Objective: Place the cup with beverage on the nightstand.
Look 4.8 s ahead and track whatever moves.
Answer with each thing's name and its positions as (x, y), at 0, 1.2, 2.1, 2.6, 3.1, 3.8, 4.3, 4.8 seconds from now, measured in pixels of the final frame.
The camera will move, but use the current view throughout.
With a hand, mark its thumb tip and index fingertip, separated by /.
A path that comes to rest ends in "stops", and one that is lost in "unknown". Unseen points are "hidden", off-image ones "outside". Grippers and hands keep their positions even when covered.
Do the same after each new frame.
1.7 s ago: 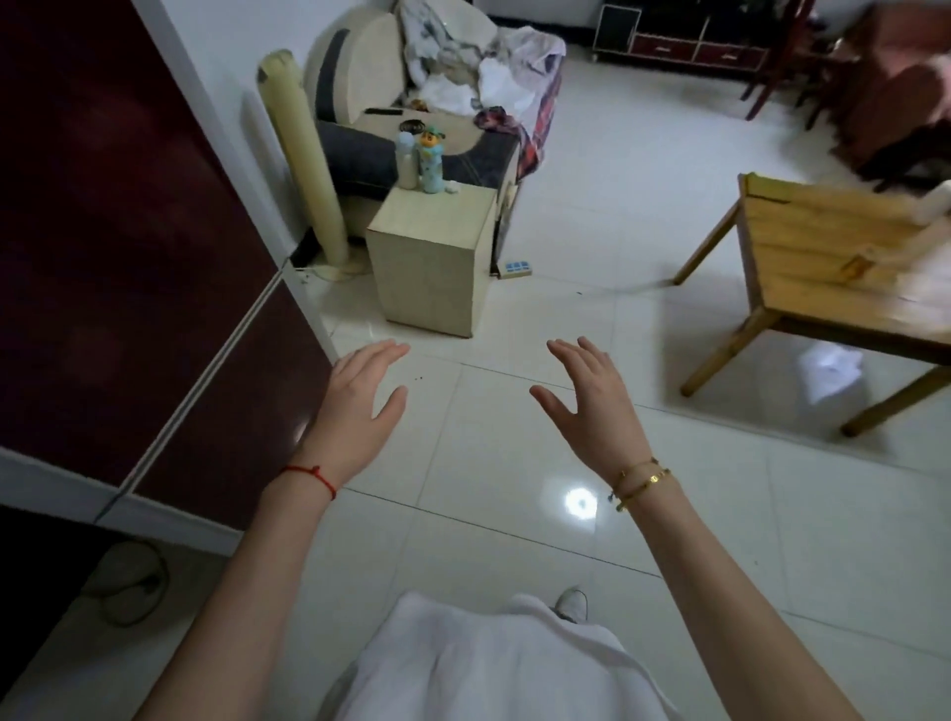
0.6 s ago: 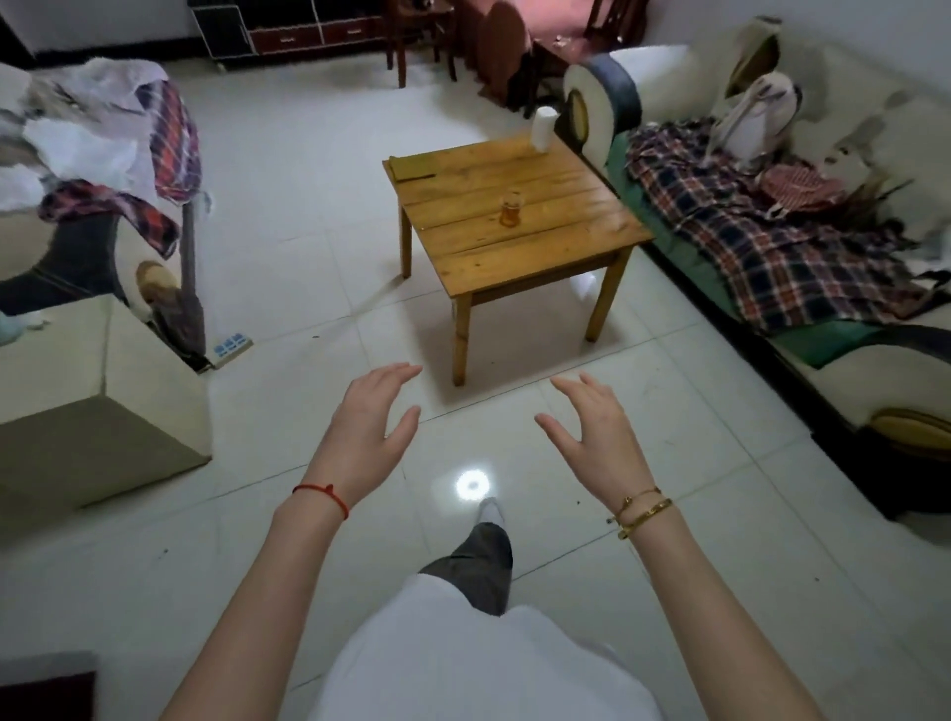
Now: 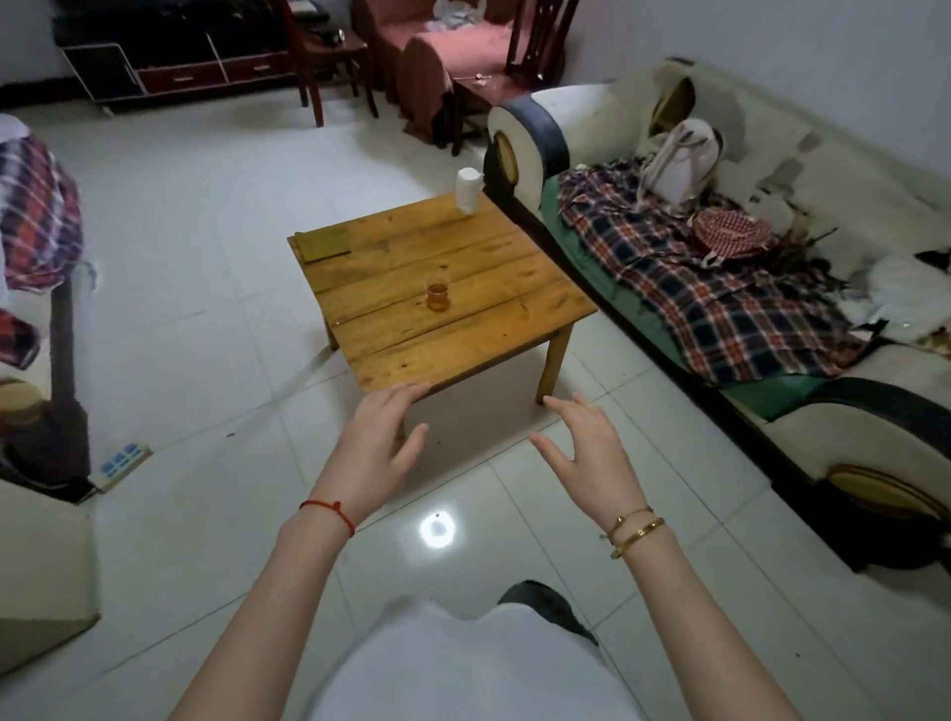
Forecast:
small glass cup of tea: (438, 294) (438, 294) (438, 295) (436, 286) (427, 275) (371, 306) (176, 428) outside
left hand: (427, 421)/(430, 381) (436, 236)/(417, 219) (448, 298)/(422, 286) (448, 283)/(428, 276) (443, 273)/(418, 264) (396, 296)/(354, 296) (213, 411)/(145, 423) outside
right hand: (533, 433)/(545, 398) (492, 229)/(489, 223) (463, 290)/(457, 292) (453, 290)/(445, 293) (442, 282)/(437, 291) (390, 302)/(393, 313) (217, 416)/(211, 434) (38, 500)/(28, 529)

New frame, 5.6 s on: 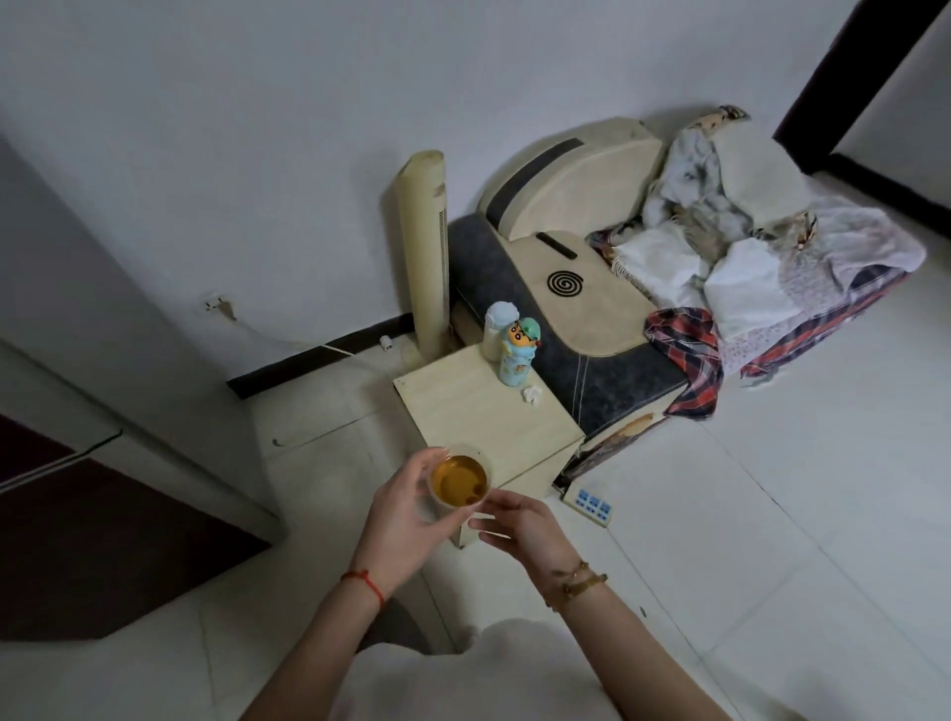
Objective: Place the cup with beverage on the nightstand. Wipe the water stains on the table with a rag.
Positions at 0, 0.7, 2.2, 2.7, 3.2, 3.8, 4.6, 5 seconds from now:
small glass cup of tea: (458, 480) (453, 344) (477, 403) (474, 405) (473, 408) (473, 408) (473, 408) hidden
left hand: (480, 514)/(452, 453) (446, 364)/(460, 331) (476, 415)/(482, 395) (462, 415)/(475, 389) (446, 370)/(464, 358) (447, 364)/(478, 355) (545, 629)/(597, 631) outside
right hand: (493, 522)/(475, 505) (455, 395)/(458, 378) (474, 436)/(480, 425) (478, 429)/(486, 430) (488, 404)/(510, 404) (490, 434)/(523, 439) outside outside

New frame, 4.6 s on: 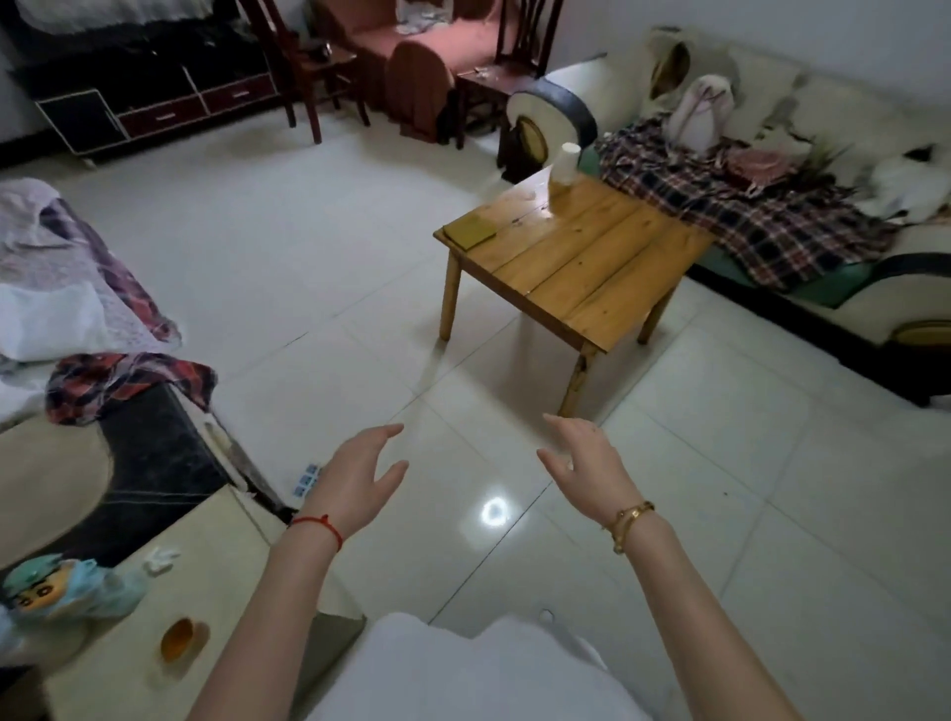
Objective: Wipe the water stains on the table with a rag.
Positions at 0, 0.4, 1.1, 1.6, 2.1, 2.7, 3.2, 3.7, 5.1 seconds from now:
olive green rag: (468, 230) (468, 230) (468, 230) (468, 230) (468, 230) (468, 230) (468, 230) (468, 230) (506, 220)
left hand: (404, 461)/(399, 424) (583, 380)/(574, 349) (721, 258)/(716, 241) (722, 201)/(713, 190) (725, 163)/(708, 155) (693, 180)/(672, 177) (603, 174)/(587, 174) (502, 210)/(494, 214) (507, 227)/(506, 230)
right hand: (541, 446)/(547, 413) (712, 380)/(709, 355) (813, 276)/(813, 266) (790, 209)/(786, 201) (769, 152)/(757, 147) (716, 156)/(700, 155) (630, 147)/(620, 151) (526, 189)/(522, 192) (514, 209)/(507, 210)

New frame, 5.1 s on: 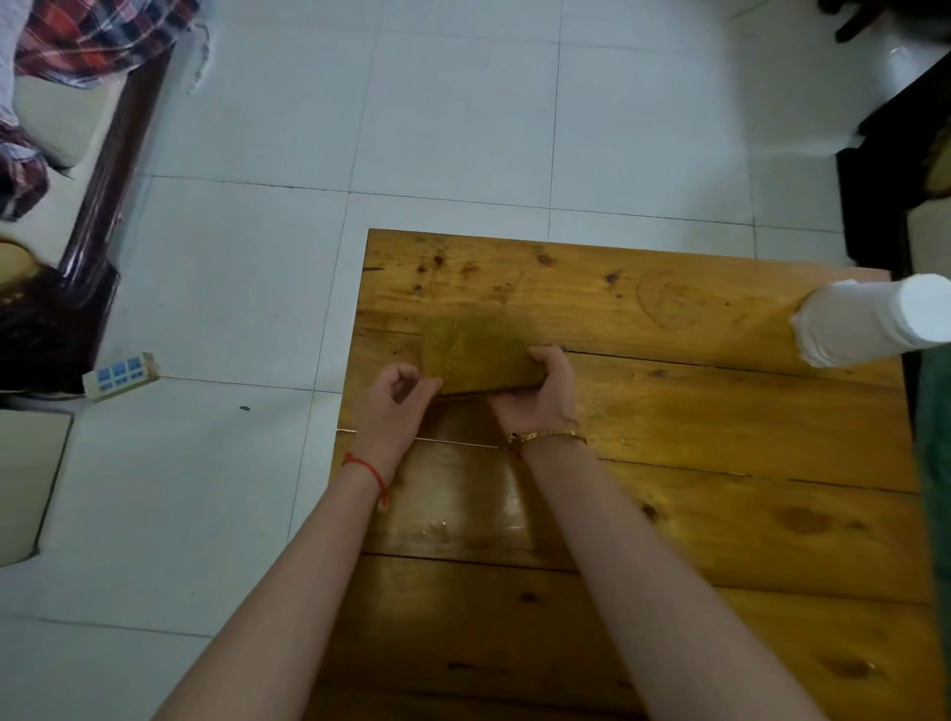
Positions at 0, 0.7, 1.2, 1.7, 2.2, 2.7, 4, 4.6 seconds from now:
olive green rag: (478, 352) (784, 578) outside outside outside (758, 715) (631, 572) (631, 570)
left hand: (442, 378)/(432, 384) (531, 633)/(523, 568) outside/(579, 682) outside/(577, 664) (579, 700)/(570, 642) (577, 702)/(571, 642) (537, 646)/(531, 589) (536, 645)/(531, 587)
right hand: (515, 348)/(505, 333) (823, 586)/(804, 571) outside outside outside/(743, 697) outside/(746, 675) (592, 601)/(615, 549) (592, 611)/(602, 556)

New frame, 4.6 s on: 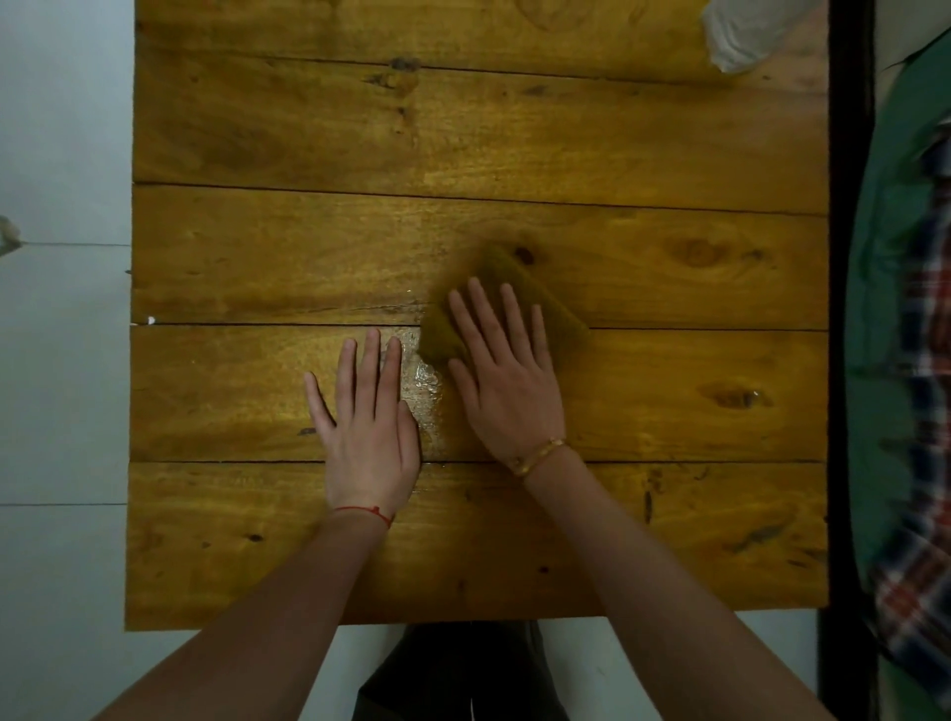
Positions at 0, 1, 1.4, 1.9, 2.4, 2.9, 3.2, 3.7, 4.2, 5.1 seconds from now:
olive green rag: (501, 315) (496, 255) (588, 311) (523, 443) (443, 366) (454, 235) (551, 239) (450, 257) (431, 275) (574, 335)
left hand: (397, 402)/(387, 342) (398, 403)/(385, 343) (388, 402)/(374, 342) (353, 409)/(342, 347) (316, 327)/(302, 261) (330, 310)/(320, 250) (329, 310)/(320, 251) (329, 312)/(321, 251) (330, 311)/(322, 251) (315, 326)/(306, 264)
right hand: (455, 359)/(464, 299) (452, 285)/(472, 227) (541, 318)/(575, 267) (489, 470)/(503, 409) (393, 405)/(402, 342) (400, 263)/(419, 203) (504, 263)/(529, 206) (404, 298)/(406, 234) (386, 317)/(390, 254) (535, 359)/(557, 305)

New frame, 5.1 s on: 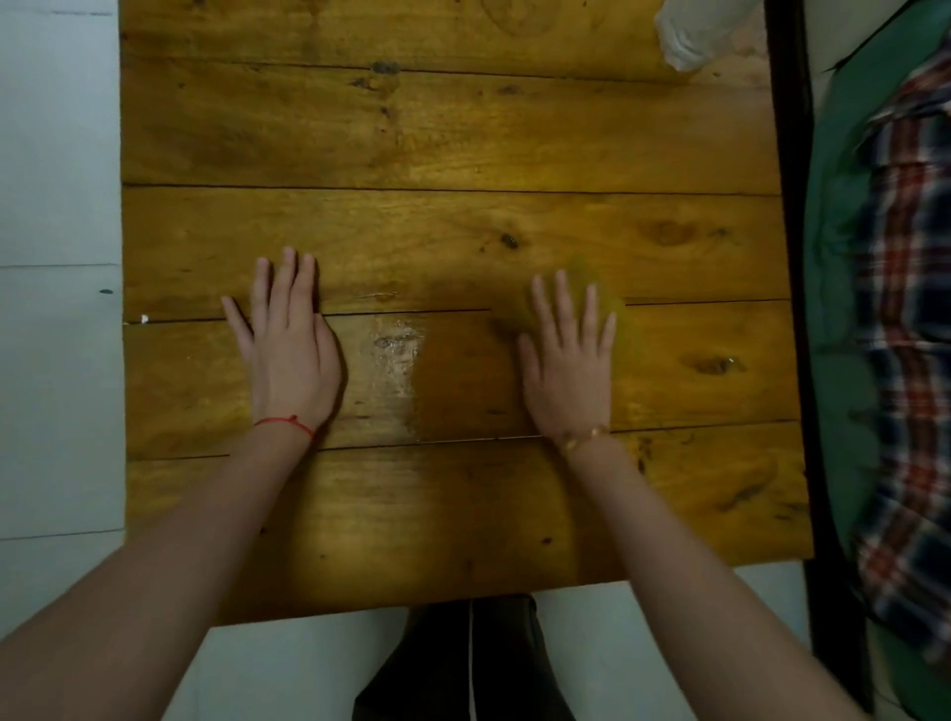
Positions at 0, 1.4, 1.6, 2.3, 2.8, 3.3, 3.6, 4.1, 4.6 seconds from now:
olive green rag: (560, 312) (551, 249) (494, 198) (452, 143) (562, 228) (472, 411) (606, 359) (470, 443) (477, 463)
left hand: (312, 316)/(301, 256) (327, 281)/(314, 217) (330, 283)/(316, 216) (330, 281)/(315, 219) (331, 278)/(317, 218) (325, 299)/(314, 238) (371, 400)/(359, 341) (387, 504)/(371, 452) (440, 475)/(407, 475)
right hand: (525, 337)/(543, 285) (512, 273)/(533, 219) (448, 215)/(475, 162) (408, 168)/(431, 111) (519, 234)/(552, 189) (433, 459)/(438, 396) (569, 377)/(594, 326) (433, 503)/(420, 439) (534, 501)/(545, 509)

